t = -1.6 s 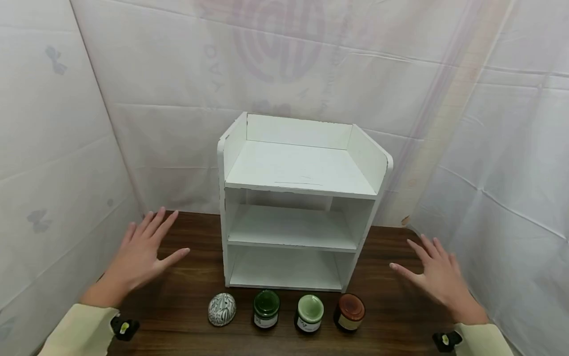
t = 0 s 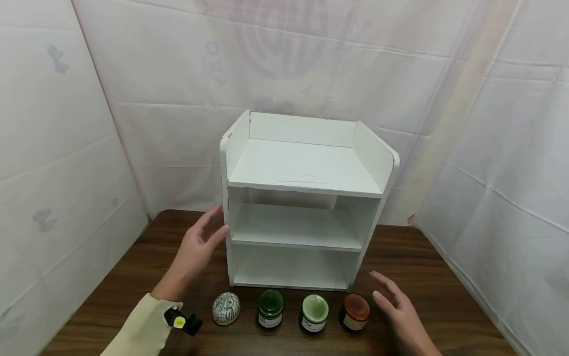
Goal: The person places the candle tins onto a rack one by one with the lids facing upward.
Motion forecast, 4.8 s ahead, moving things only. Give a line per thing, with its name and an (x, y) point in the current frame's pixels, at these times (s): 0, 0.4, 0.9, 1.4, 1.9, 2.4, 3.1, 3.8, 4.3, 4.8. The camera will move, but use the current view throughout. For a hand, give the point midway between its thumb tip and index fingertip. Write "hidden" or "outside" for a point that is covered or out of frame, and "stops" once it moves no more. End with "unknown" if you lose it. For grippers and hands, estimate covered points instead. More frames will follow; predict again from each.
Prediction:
amber candle jar with black lid and tan label: (354, 312) (354, 312) (355, 312) (355, 313) (355, 312) (354, 312) (355, 307) (353, 303) (349, 301) (352, 298)
right hand: (366, 282) (355, 293) (347, 302) (346, 305) (345, 307) (344, 308) (346, 303) stops

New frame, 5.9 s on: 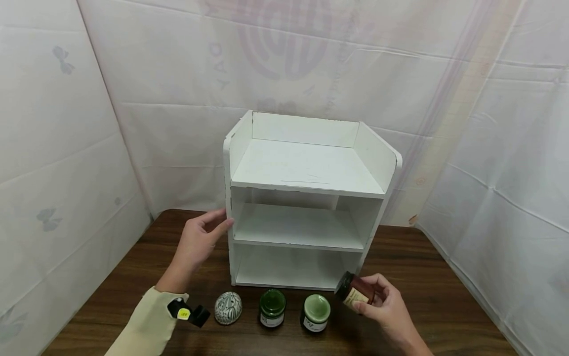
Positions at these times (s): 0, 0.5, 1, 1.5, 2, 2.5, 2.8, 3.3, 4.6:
amber candle jar with black lid and tan label: (355, 292) (352, 290) (351, 290) (352, 287) (352, 288) (353, 289) (353, 289) (353, 285) (346, 281)
right hand: (349, 294) (348, 287) (345, 290) (346, 287) (345, 288) (344, 286) (344, 287) (344, 283) (339, 282)

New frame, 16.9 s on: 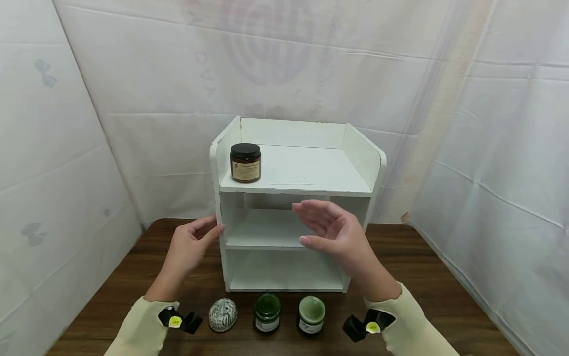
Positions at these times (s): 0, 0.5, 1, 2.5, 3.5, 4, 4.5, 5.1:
right hand: (295, 223) (307, 249) (306, 268) (302, 309) (299, 311) (303, 306) (302, 308) (300, 309)

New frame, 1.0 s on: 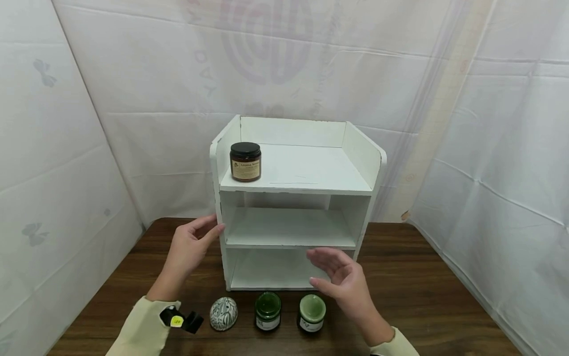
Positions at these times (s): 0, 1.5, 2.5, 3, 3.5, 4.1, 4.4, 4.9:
right hand: (307, 267) (303, 308) (299, 310) (303, 305) (303, 306) (300, 308) (303, 305) (305, 305)

